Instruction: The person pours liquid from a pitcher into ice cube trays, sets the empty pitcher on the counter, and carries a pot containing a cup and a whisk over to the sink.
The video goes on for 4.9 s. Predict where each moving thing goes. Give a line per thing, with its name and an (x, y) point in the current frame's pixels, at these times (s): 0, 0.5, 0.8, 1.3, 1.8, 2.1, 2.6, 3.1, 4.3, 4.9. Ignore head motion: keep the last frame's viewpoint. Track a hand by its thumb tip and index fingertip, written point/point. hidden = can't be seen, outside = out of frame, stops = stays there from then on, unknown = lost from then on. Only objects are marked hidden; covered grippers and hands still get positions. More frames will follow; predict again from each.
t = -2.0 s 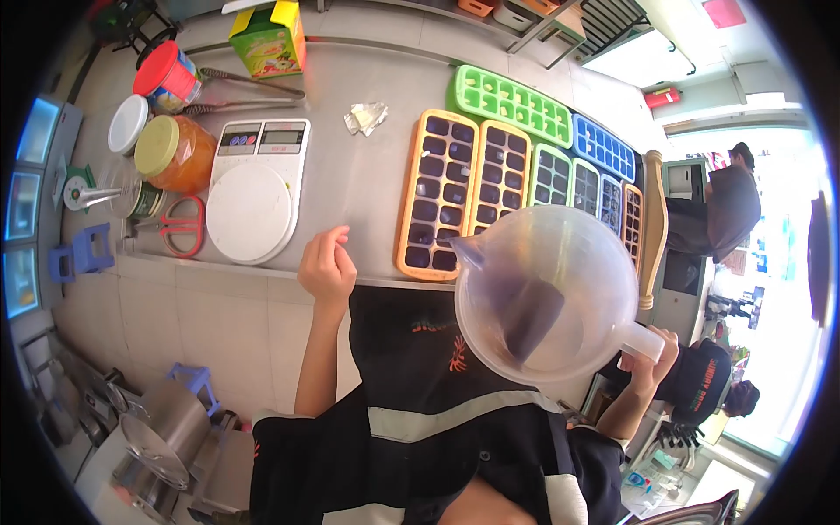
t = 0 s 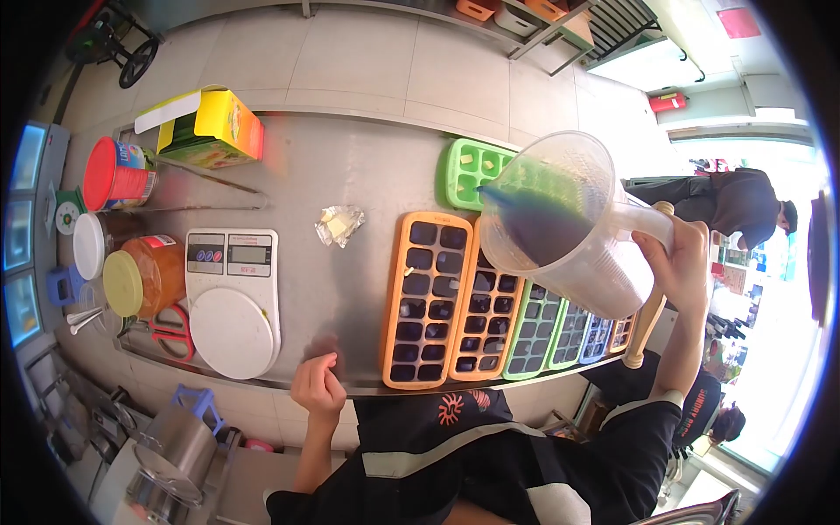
translucent plastic pitcher: (571, 226) (569, 218) (571, 213) (583, 221) (600, 234) (606, 236) (606, 234) (605, 233) (624, 249) (634, 254)
right hand: (635, 237)/(644, 224) (637, 218)/(644, 210) (642, 202)/(651, 208) (649, 209)/(655, 214) (660, 221)/(673, 234) (663, 222)/(677, 238) unknown

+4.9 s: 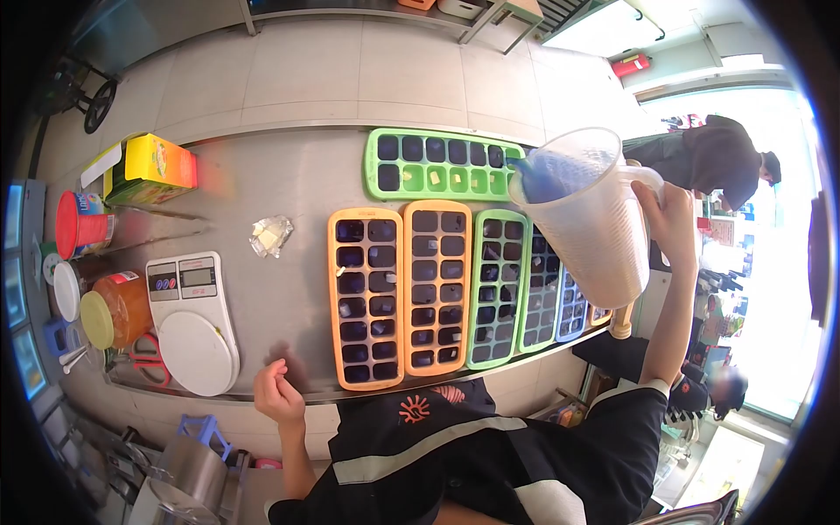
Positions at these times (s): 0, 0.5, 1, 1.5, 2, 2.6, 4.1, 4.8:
translucent plastic pitcher: (584, 217) (590, 233) (584, 237) (571, 235) (557, 232) (532, 225) (533, 227) (661, 229)
right hand: (636, 185)/(655, 208) (640, 205)/(659, 226) (635, 214)/(651, 228) (626, 210)/(640, 221) (613, 210)/(630, 219) (588, 199)/(608, 204) (605, 213)/(616, 209) (737, 301)/(719, 276)

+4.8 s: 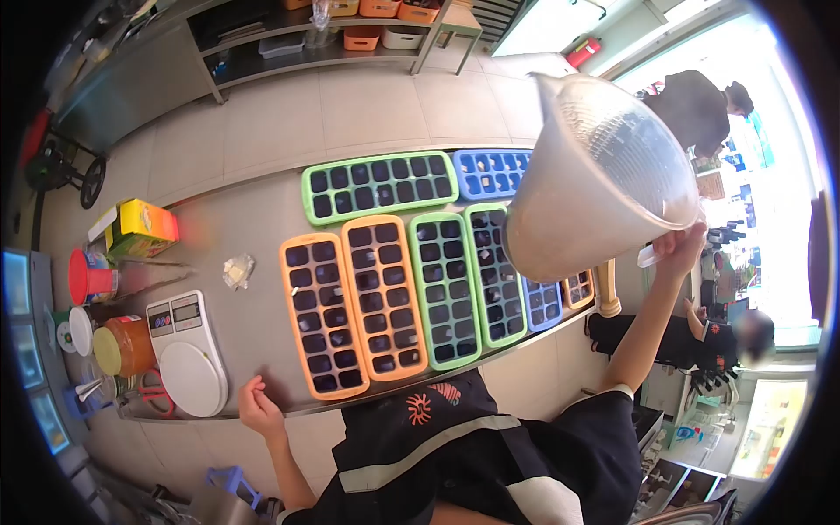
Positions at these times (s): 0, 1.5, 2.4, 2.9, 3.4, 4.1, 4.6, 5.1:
translucent plastic pitcher: (591, 181) (549, 173) (551, 168) (546, 153) (554, 152) (544, 144) (558, 152) (563, 161)
right hand: (704, 226)/(676, 208) (572, 164)/(587, 159) (572, 156)/(591, 152) (559, 135)/(580, 132) (563, 133)/(583, 132) (553, 125)/(573, 124) (569, 128)/(585, 126) (577, 142)/(585, 137)

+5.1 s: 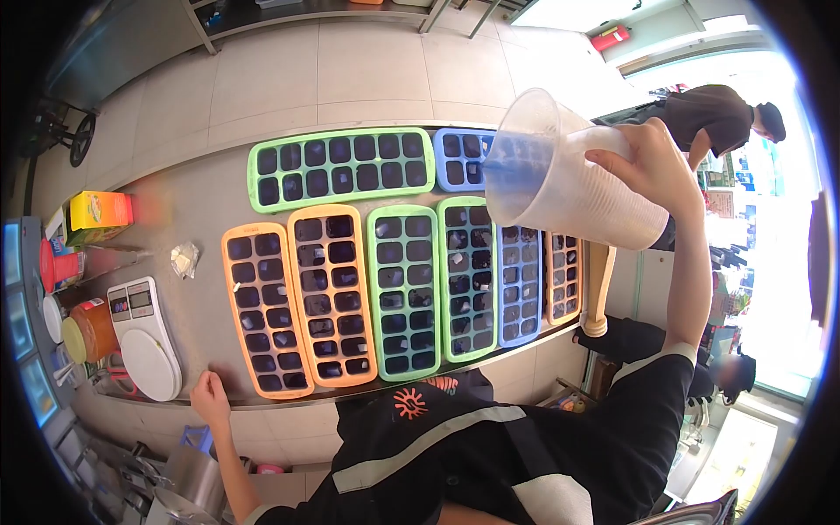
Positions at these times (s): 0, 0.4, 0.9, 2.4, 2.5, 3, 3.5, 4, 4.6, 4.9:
translucent plastic pitcher: (571, 173) (571, 169) (565, 171) (596, 198) (595, 199) (611, 222) (601, 250) (635, 275) (697, 380) (651, 408)
right hand: (596, 153)/(608, 146) (589, 150)/(609, 144) (584, 151)/(605, 147) (541, 178)/(586, 156) (537, 175)/(581, 150) (543, 177)/(598, 141) (662, 214)/(667, 218) (707, 330)/(675, 330) (685, 461)/(667, 439) (635, 475)/(619, 458)

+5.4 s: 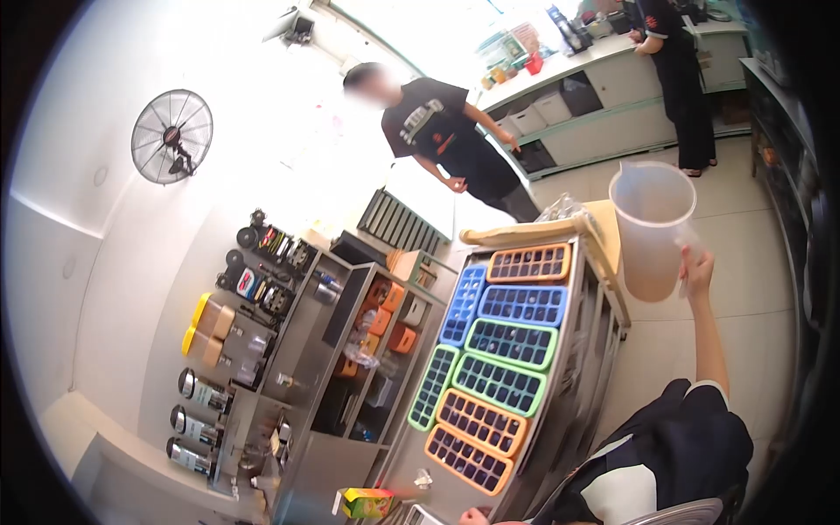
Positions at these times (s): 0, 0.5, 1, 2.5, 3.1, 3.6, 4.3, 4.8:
translucent plastic pitcher: (651, 230) (680, 328) (589, 470) hidden hidden hidden hidden hidden
left hand: (472, 503)/(472, 506) (467, 512)/(466, 515) outside unknown
right hand: (686, 244)/(685, 258) (704, 326)/(705, 339) (615, 476)/(607, 476) unknown

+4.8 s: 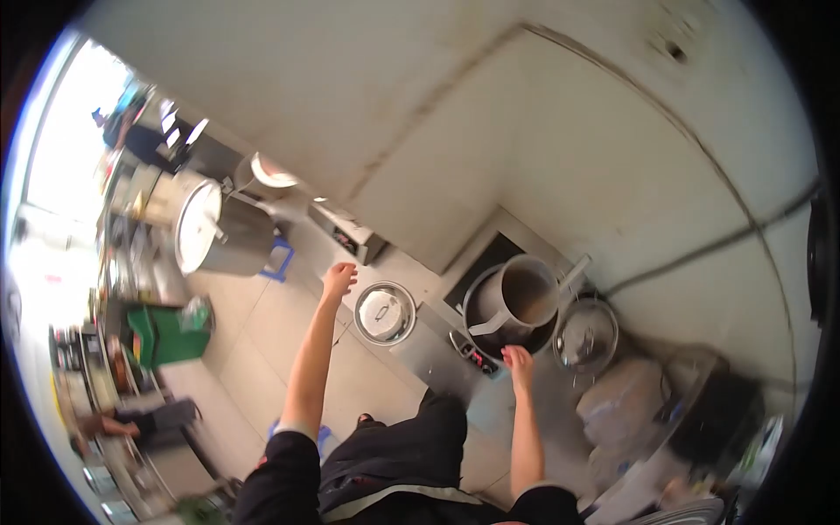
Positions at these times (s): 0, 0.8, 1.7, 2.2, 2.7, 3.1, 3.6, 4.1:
translucent plastic pitcher: (514, 298) (514, 298) (514, 298) (514, 298) (514, 298) (514, 298) (421, 355) (287, 393)
steel pot with dark interior: (505, 319) (505, 319) (505, 319) (505, 319) (508, 318) (491, 328) (428, 369) (307, 404)
pink plastic cup: (272, 169) (286, 150) (532, 293) (532, 293) (532, 293) (532, 293) (431, 340) (248, 386)
metal whisk: (567, 280) (567, 280) (567, 280) (567, 280) (567, 280) (567, 280) (480, 331) (253, 419)
slim teal and grey utensil: outside outside outside outside (621, 520) (583, 321) (495, 362) (353, 345)
left hand: (352, 265)/(356, 266) (290, 175)/(297, 175) (498, 300)/(499, 304) (454, 340)/(450, 343) (443, 326)/(444, 330) (435, 344)/(435, 349) (369, 370)/(370, 377) (260, 419)/(259, 425)
right hand: (513, 347)/(508, 348) (500, 468)/(495, 471) (495, 441)/(490, 442) (608, 524)/outside (613, 518)/(614, 518) (579, 320)/(572, 324) (500, 331)/(491, 347) (338, 353)/(347, 369)

